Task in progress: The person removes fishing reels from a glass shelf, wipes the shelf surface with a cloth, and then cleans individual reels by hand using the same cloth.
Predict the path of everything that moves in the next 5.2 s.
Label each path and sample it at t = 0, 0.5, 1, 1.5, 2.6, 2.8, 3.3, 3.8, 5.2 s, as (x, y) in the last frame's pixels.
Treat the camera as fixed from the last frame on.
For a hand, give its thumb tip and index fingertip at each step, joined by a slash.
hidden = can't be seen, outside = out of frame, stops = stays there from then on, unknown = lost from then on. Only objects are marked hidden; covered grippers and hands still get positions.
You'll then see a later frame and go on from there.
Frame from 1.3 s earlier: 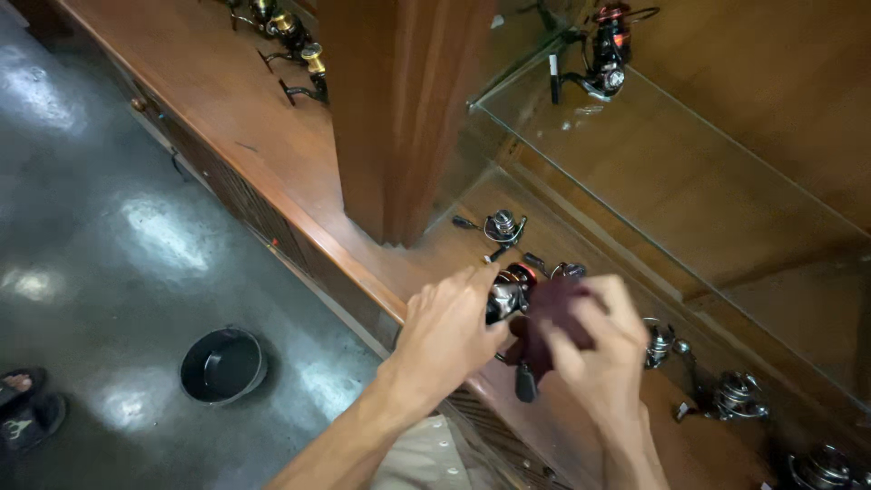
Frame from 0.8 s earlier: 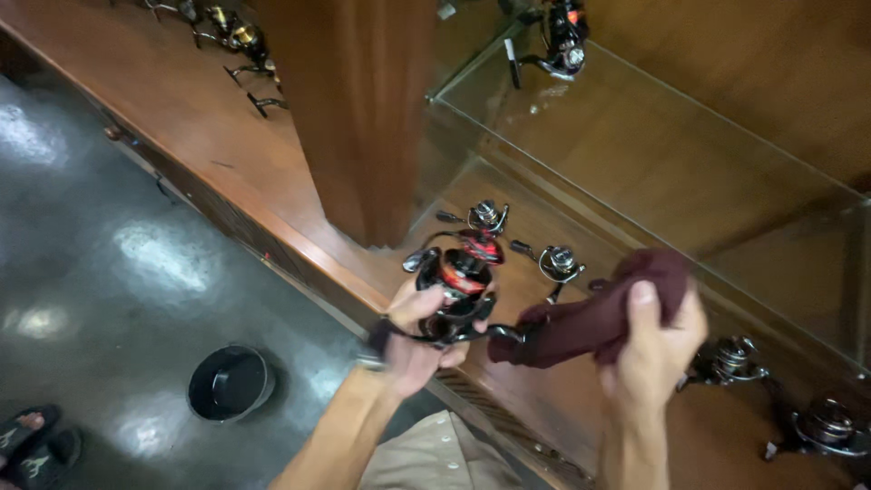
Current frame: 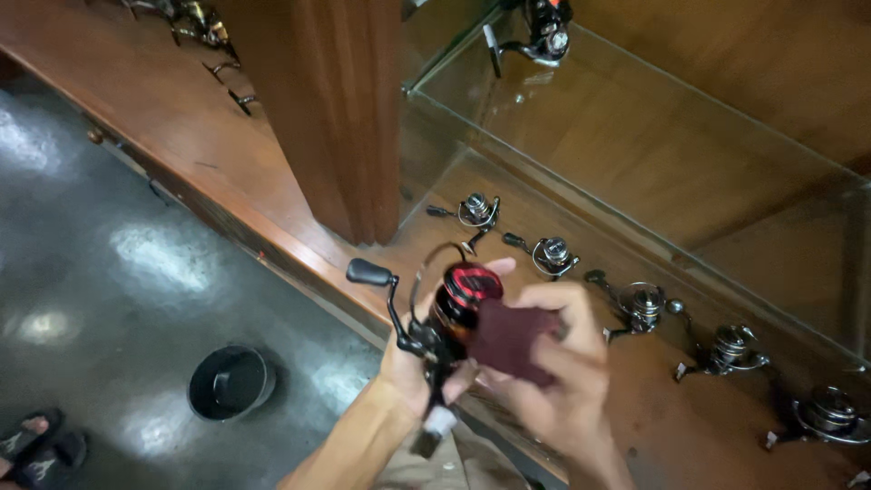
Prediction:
black and red fishing reel: (452, 321) (453, 337) (449, 349) (450, 360) (440, 323) (429, 298) (428, 290) (414, 297) (441, 270)
maroon cloth: (514, 340) (519, 351) (508, 371) (516, 372) (482, 350) (482, 330) (483, 329) (466, 331) (507, 326)
left hand: (455, 297)/(505, 272) (434, 299)/(499, 287) (426, 324)/(489, 301) (437, 334)/(499, 300) (413, 296)/(466, 255) (402, 277)/(444, 245) (388, 267)/(453, 284) (436, 303)/(478, 253) (406, 255)/(462, 238)
right hand: (496, 356)/(503, 349) (492, 353)/(502, 351) (486, 369)/(489, 361) (498, 387)/(534, 378) (493, 325)/(467, 316) (465, 347)/(470, 353) (485, 338)/(457, 330) (466, 339)/(460, 326) (517, 333)/(520, 307)

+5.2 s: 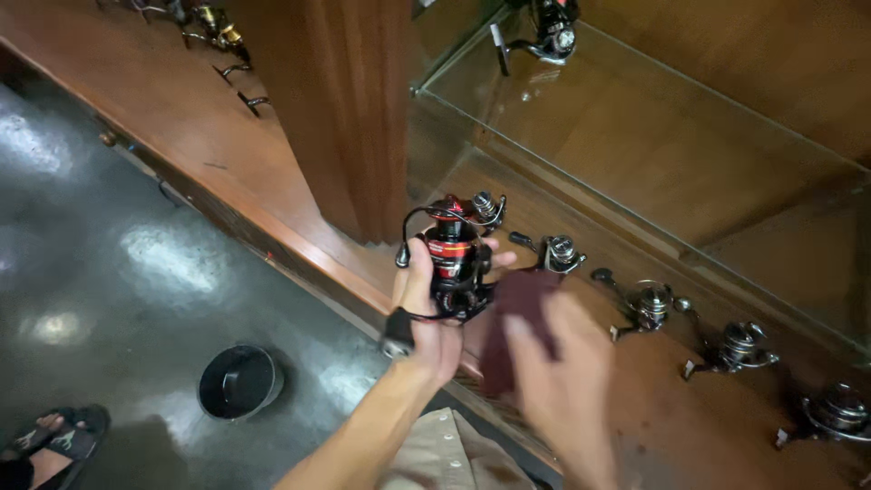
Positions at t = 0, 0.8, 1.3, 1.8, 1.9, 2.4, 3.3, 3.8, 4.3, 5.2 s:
black and red fishing reel: (452, 264) (444, 256) (463, 275) (541, 278) (584, 291) (802, 301) (684, 59) (666, 60) (666, 56) (705, 66)
maroon cloth: (517, 320) (534, 318) (548, 318) (583, 409) (596, 437) (804, 458) (615, 243) (706, 174) (777, 189) outside
left hand: (417, 249)/(473, 233) (441, 263)/(441, 237) (446, 278)/(444, 231) (511, 254)/(552, 244) (547, 270)/(550, 236) (640, 311)/(649, 302) (636, 75)/(647, 71) (612, 106)/(617, 96) (603, 105)/(607, 90) (591, 123)/(592, 96)
right hand: (527, 327)/(530, 301) (534, 296)/(536, 287) (572, 274)/(563, 289) (579, 393)/(536, 363) (620, 399)/(579, 399) (786, 398)/(747, 417) (603, 114)/(611, 132) (769, 69)/(772, 54) (751, 204)/(755, 172) (816, 285)/(830, 248)

